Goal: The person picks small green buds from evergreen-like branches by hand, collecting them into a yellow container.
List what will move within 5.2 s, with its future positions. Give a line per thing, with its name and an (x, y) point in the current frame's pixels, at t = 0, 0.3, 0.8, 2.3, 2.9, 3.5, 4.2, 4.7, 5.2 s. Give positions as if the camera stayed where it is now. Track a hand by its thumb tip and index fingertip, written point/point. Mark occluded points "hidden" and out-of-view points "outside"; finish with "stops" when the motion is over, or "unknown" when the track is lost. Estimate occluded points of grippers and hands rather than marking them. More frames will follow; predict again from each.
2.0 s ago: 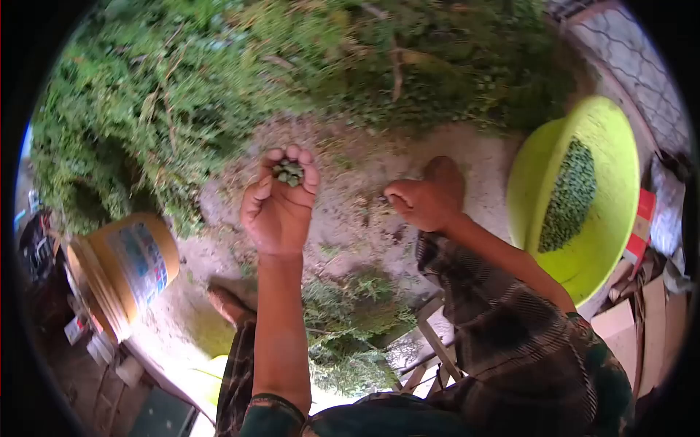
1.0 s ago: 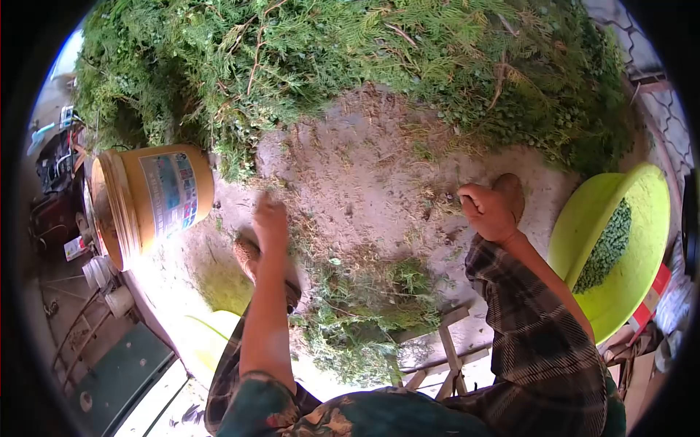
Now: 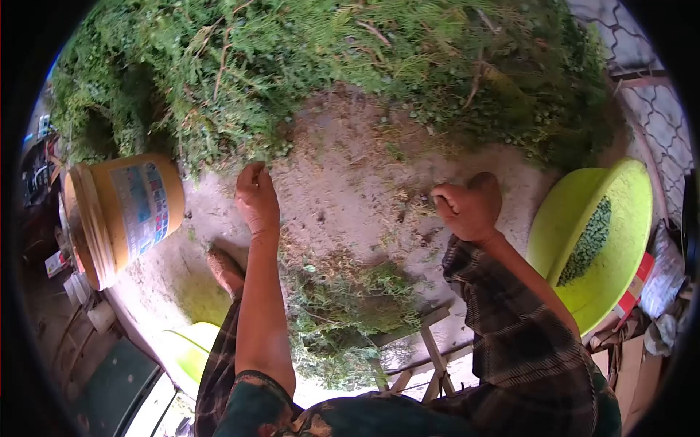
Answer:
first handful of green buds: hidden hidden hidden hidden hidden (414, 194) (429, 225) (425, 218) (417, 216)
left hand: (263, 170)/(261, 164) (392, 120)/(388, 106) (327, 109)/(327, 96) (279, 151)/(272, 147) (279, 152)/(280, 145) (398, 198)/(397, 202) (409, 207)/(399, 224) (409, 196)/(396, 213) (402, 195)/(408, 205)
right hand: (440, 198)/(437, 194) (439, 200)/(436, 194) (449, 175)/(439, 189) (427, 182)/(417, 187) (423, 184)/(419, 196) (429, 213)/(394, 184) (440, 195)/(424, 198) (446, 190)/(427, 192) (454, 166)/(442, 169)

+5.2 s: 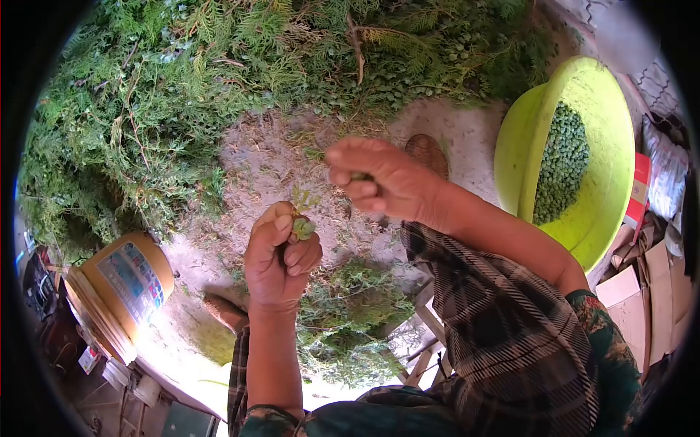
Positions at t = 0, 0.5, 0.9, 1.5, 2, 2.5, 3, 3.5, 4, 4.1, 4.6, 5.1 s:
first handful of green buds: (303, 227) (324, 202) (319, 225) hidden hidden (346, 205) (587, 121) hidden hidden hidden hidden hidden
small evergreen sprig: hidden hidden (187, 205) (213, 189) (209, 199) (305, 211) (379, 181) hidden hidden hidden hidden hidden
left hand: (280, 214)/(289, 221) (292, 206)/(297, 222) (304, 233)/(306, 253) (213, 209)/(209, 212) (217, 220)/(220, 214) (298, 245)/(305, 240) (227, 214)/(217, 214) (214, 219)/(219, 214) (255, 201)/(259, 196) (288, 204)/(288, 199) (224, 224)/(220, 213) (210, 218)/(208, 219)
right hand: (333, 158)/(326, 165) (313, 224)/(315, 220) (318, 246)/(332, 250) (321, 220)/(337, 235) (303, 203)/(300, 210) (317, 184)/(312, 195) (597, 101)/(583, 96) (358, 194)/(350, 191) (322, 208)/(320, 208) (310, 214)/(309, 214) (369, 222)/(350, 217) (382, 188)/(370, 182)

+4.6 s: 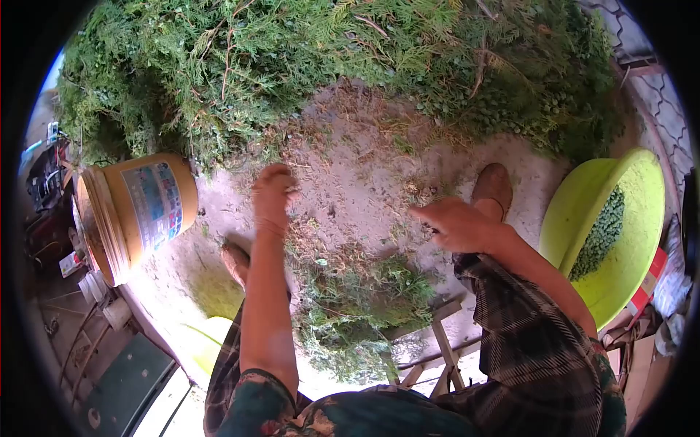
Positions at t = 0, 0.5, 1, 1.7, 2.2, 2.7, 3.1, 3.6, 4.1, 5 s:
left hand: (289, 177)/(287, 165) (265, 167)/(262, 168) (269, 158)/(264, 156) (423, 214)/(427, 205) (420, 233)/(423, 201) (291, 133)/(288, 134) (289, 132)/(287, 129) (270, 146)/(271, 145) (296, 141)/(293, 136) (270, 136)/(260, 127)
right hand: (434, 226)/(418, 215) (456, 199)/(448, 189) (455, 189)/(449, 185) (425, 212)/(417, 212) (431, 211)/(434, 208) (451, 195)/(447, 186) stops

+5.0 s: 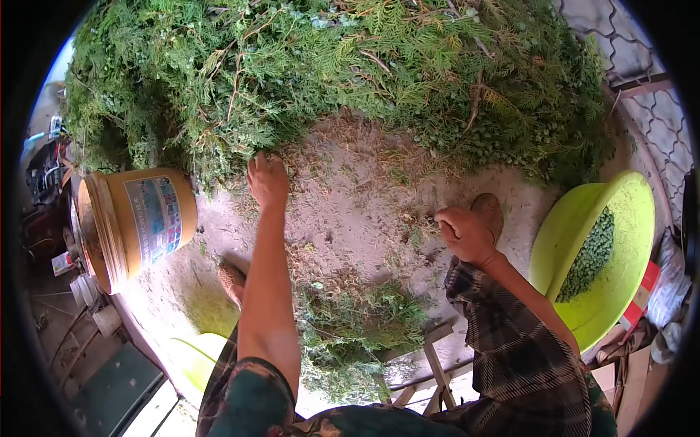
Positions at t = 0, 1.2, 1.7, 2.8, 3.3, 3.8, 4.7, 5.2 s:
left hand: (272, 161)/(263, 151) (270, 194)/(271, 193) (258, 161)/(259, 159) (387, 217)/(389, 208) (334, 187)/(336, 176) (500, 240)/(504, 216) (245, 193)/(245, 187) (249, 177)/(239, 177)
right hand: (444, 223)/(439, 218) (443, 221)/(440, 216) (445, 223)/(440, 217) (415, 206)/(407, 190) (428, 215)/(422, 222) (427, 225)/(421, 226) stops

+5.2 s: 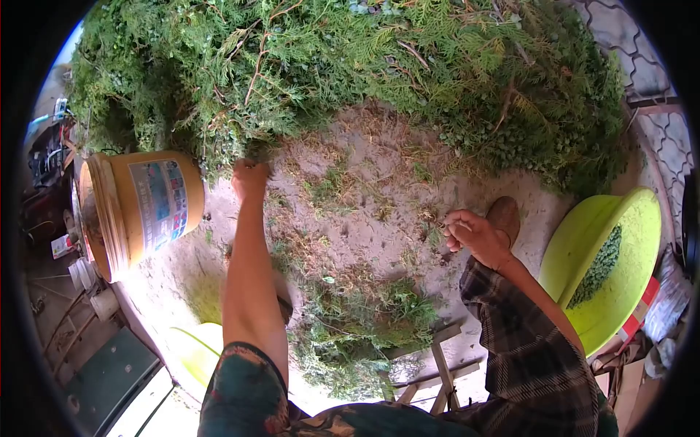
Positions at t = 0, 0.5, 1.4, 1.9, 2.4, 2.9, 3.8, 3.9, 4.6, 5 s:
second handful of green buds: hidden hidden hidden (452, 229) (466, 226) (469, 233) stops
left hand: (263, 164)/(251, 164) (284, 188)/(286, 184) (331, 168)/(324, 166) (361, 195)/(362, 179) (364, 353)/(382, 339) (279, 148)/(271, 144) (310, 206)/(309, 200) (300, 193)/(295, 185) (304, 197)/(301, 191) (295, 192)/(298, 187)
right hand: (453, 225)/(446, 223) (451, 225)/(444, 224) (438, 216)/(439, 214) (447, 211)/(442, 225) (464, 208)/(457, 219) stops

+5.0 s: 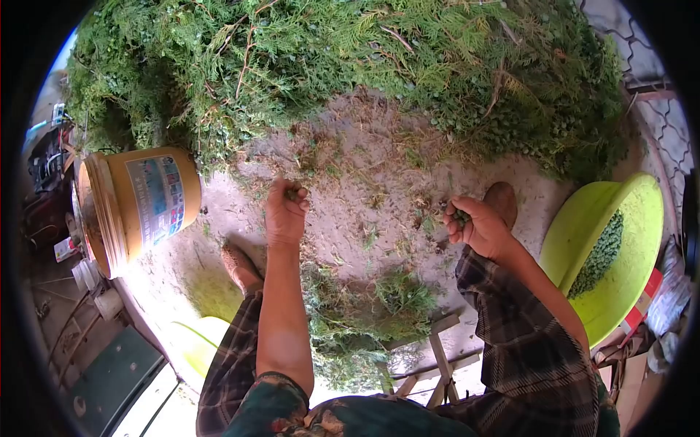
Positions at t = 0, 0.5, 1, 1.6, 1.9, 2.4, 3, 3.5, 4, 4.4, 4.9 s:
second handful of green buds: (460, 217) (461, 217) (462, 219) (460, 217) (447, 207) (471, 210) (464, 200) (474, 195) (657, 258) hidden hidden
left hand: (286, 182)/(289, 176) (290, 174)/(292, 168) (287, 143)/(282, 141) (322, 141)/(315, 133) (437, 203)/(438, 187) (299, 162)/(299, 154) (455, 216)/(455, 211) (421, 184)/(420, 184) (264, 183)/(262, 165) (328, 196)/(322, 177) (276, 171)/(273, 160)
right hand: (458, 197)/(453, 210) (458, 197)/(451, 210) (458, 198)/(453, 212) (456, 199)/(447, 210) (459, 180)/(439, 192) (476, 182)/(456, 197) (472, 173)/(453, 180) (483, 166)/(459, 175) (652, 226)/(645, 234) (469, 241)/(462, 221) (454, 212)/(457, 212)

